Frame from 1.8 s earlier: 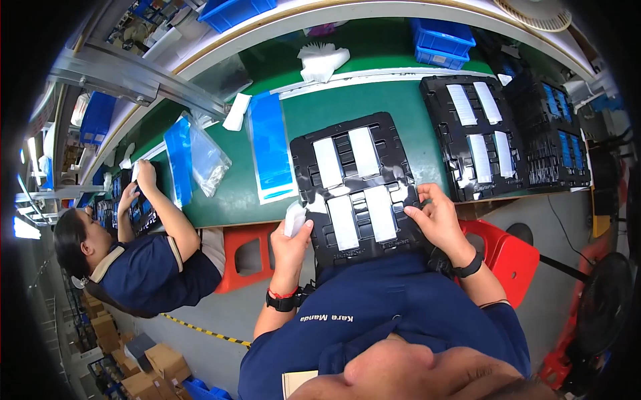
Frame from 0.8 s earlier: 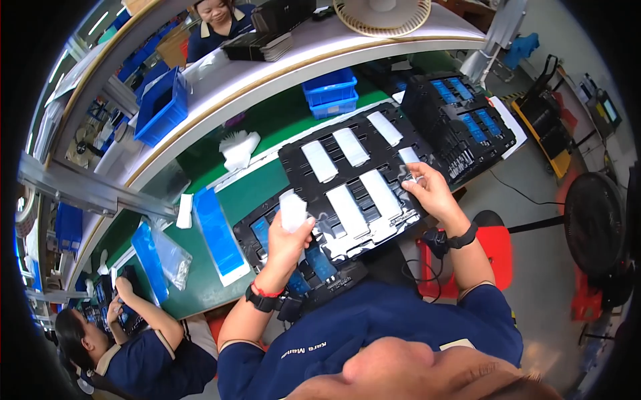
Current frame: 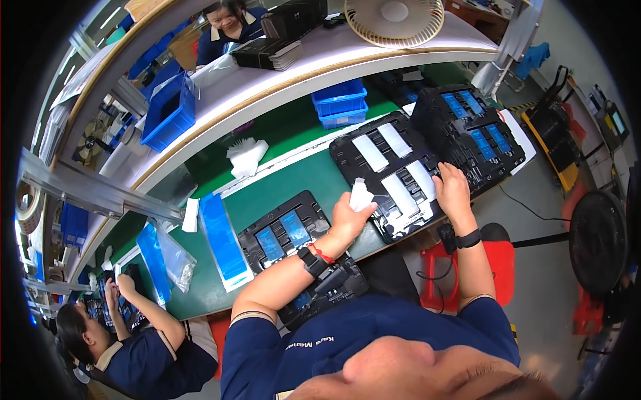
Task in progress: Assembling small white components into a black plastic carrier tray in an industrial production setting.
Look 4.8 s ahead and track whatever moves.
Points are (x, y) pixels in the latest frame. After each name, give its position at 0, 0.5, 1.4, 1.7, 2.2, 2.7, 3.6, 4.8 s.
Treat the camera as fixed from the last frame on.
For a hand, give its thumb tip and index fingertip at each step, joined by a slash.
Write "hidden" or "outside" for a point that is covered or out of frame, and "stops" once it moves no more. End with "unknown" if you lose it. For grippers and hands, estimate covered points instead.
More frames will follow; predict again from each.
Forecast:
stack of white film strips: (360, 196) (351, 201) (264, 253) (272, 238) (276, 230) (223, 222) (258, 228) (276, 223)
blue flat battery: (269, 244) (269, 244) (269, 244) (275, 248) (274, 251) (249, 236) (272, 247) hidden
left hand: (374, 205)/(361, 200) (364, 215)/(354, 208) (280, 263)/(275, 251) (264, 239)/(273, 229) (265, 238)/(276, 225) (240, 231)/(240, 225) (269, 234)/(267, 232) (294, 234)/(291, 221)
right hand: (436, 179)/(442, 165) (437, 182)/(443, 166) (294, 245)/(298, 244) (301, 244)/(305, 244) (301, 250)/(307, 248) (283, 239)/(287, 235) (282, 230)/(278, 226) (300, 223)/(307, 224)

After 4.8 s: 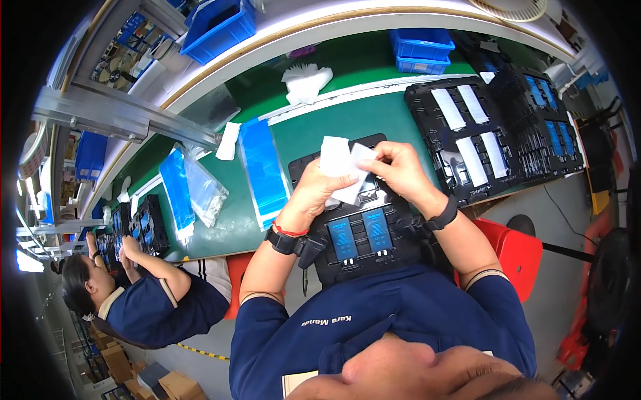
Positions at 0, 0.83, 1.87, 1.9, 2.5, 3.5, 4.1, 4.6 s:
stack of white film strips: (335, 160) (345, 159) (338, 149) (339, 149) (339, 149) (344, 153) (289, 181) (307, 183)
blue flat battery: hidden hidden (355, 173) (354, 173) (355, 174) (356, 178) (353, 151) (353, 151)
white film strip: (355, 174) (372, 199) hidden hidden hidden hidden hidden hidden
left hand: (356, 176)/(352, 161) (337, 170)/(346, 156) (351, 156)/(354, 151) (351, 157)/(354, 152) (352, 157)/(355, 151) (355, 160)/(356, 151) (304, 182)/(303, 173) (319, 183)/(319, 175)
right hand: (363, 164)/(371, 167) (373, 191)/(383, 187) (357, 159)/(358, 154) (356, 159)/(358, 154) (358, 160)/(357, 154) (359, 160)/(357, 153) (367, 200)/(354, 181) (373, 192)/(364, 160)

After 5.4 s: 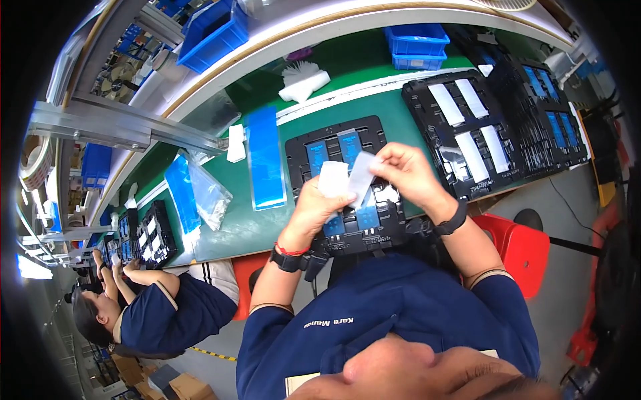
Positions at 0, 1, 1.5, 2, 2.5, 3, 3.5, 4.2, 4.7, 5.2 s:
stack of white film strips: (334, 180) (371, 194) (314, 205) (294, 198) (343, 201) (354, 204) (326, 189) (347, 200) (324, 211) (328, 207)
blue flat battery: (368, 213) (366, 217) (340, 206) (331, 196) (364, 211) (367, 215) (369, 221) stops
white film strip: (361, 179) (385, 234) (386, 241) (369, 216) hidden hidden hidden hidden hidden hidden
left hand: (358, 196)/(351, 178) (353, 211)/(373, 188) (322, 207)/(322, 199) (310, 197)/(309, 187) (350, 200)/(361, 192) (355, 202)/(365, 192) (342, 199)/(340, 176) (363, 208)/(362, 187) (323, 210)/(331, 196) (321, 217)/(332, 203)
right hand: (372, 169)/(374, 168) (387, 221)/(388, 219) (390, 233)/(391, 228) (372, 201)/(376, 196) (372, 197)/(375, 194) (376, 195)/(374, 190) (376, 212)/(363, 199) (358, 194)/(364, 193) (372, 194)/(374, 197) (372, 196)/(376, 196)

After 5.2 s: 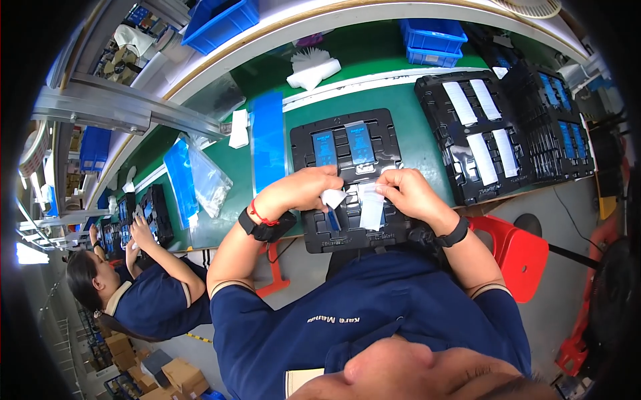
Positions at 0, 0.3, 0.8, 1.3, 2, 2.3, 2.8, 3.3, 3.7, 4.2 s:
stack of white film strips: (333, 198) (302, 204) (281, 187) (313, 195) (319, 190) (320, 189) (297, 194) (304, 187) (354, 179) (335, 177)
blue flat battery: (333, 216) (329, 218) (315, 196) (334, 209) (337, 211) (347, 228) stops
white film strip: (372, 208) (367, 206) (339, 217) hidden hidden hidden hidden hidden hidden hidden
left hand: (325, 208)/(337, 193) (310, 209)/(315, 205) (298, 193)/(305, 181) (318, 197)/(333, 190) (329, 199)/(331, 193) (327, 194)/(330, 186) (311, 209)/(304, 185) (322, 202)/(313, 166) (368, 188)/(371, 172) (346, 178)/(346, 163)
right hand: (378, 189)/(382, 190) (372, 190)/(377, 190) (339, 194)/(345, 190) (341, 192)/(344, 190) (349, 189)/(345, 178) (364, 198)/(362, 185) (370, 239)/(359, 225) (365, 221)/(361, 209) (361, 174)/(367, 170) (393, 141)/(391, 141)

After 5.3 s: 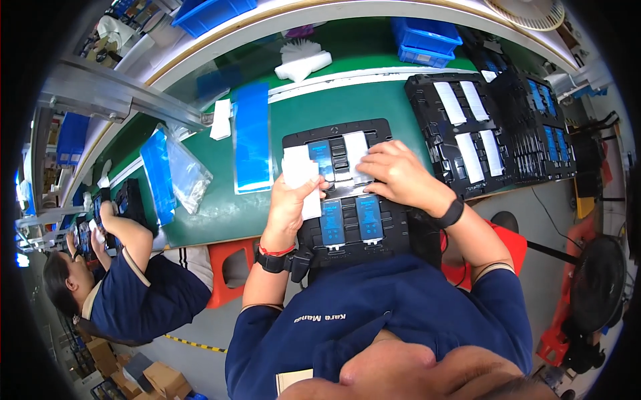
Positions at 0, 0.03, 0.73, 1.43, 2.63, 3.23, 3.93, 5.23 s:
stack of white film strips: (301, 177) (301, 178) (280, 189) (284, 192) (296, 207) (296, 206) (324, 210) (328, 236)
white film strip: hidden hidden (318, 135) (323, 160) stops
white film strip: hidden hidden hidden hidden (382, 190) (370, 218) stops
left hand: (315, 173)/(310, 160) (319, 175)/(314, 161) (290, 185)/(289, 174) (297, 188)/(295, 180) (312, 204)/(310, 196) (312, 203)/(310, 196) (345, 218)/(341, 202) (317, 231)/(330, 220)
right hand: (371, 185)/(364, 169) (368, 184)/(363, 166) (331, 155)/(332, 155) (331, 187)/(335, 177) (404, 197)/(406, 195) (382, 241)/(383, 238) (344, 217)/(352, 208) (369, 243)/(369, 235)

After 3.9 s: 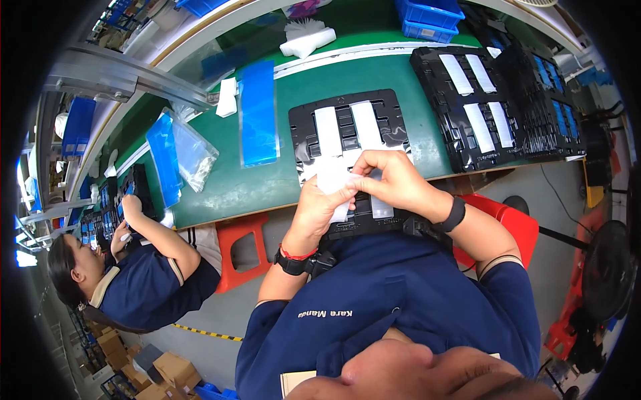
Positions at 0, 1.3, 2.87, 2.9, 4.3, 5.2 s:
black plastic carrier tray: (354, 160) (354, 160) (354, 163) (354, 163) (470, 101) (476, 100)
stack of white film strips: (332, 181) (337, 210) (294, 197) (293, 197) (419, 109) (416, 106)
white film strip: (367, 126) (367, 126) (367, 126) (367, 126) (481, 73) (489, 72)
white film strip: (327, 132) (327, 132) (327, 132) (327, 132) (449, 69) (462, 71)
white film strip: (381, 200) (381, 200) (381, 200) (381, 200) (498, 129) (508, 124)
white film strip: hidden (338, 185) (339, 198) (339, 198) (462, 127) (481, 125)
left hand: (353, 188)/(349, 173) (325, 206)/(338, 193) (308, 203)/(301, 196) (308, 203)/(301, 195) (427, 123)/(422, 124) (432, 118)/(429, 119)
right hand: (353, 186)/(360, 178) (379, 215)/(379, 206) (407, 195)/(416, 165) (406, 195)/(416, 165) (508, 132)/(515, 110) (520, 121)/(528, 108)

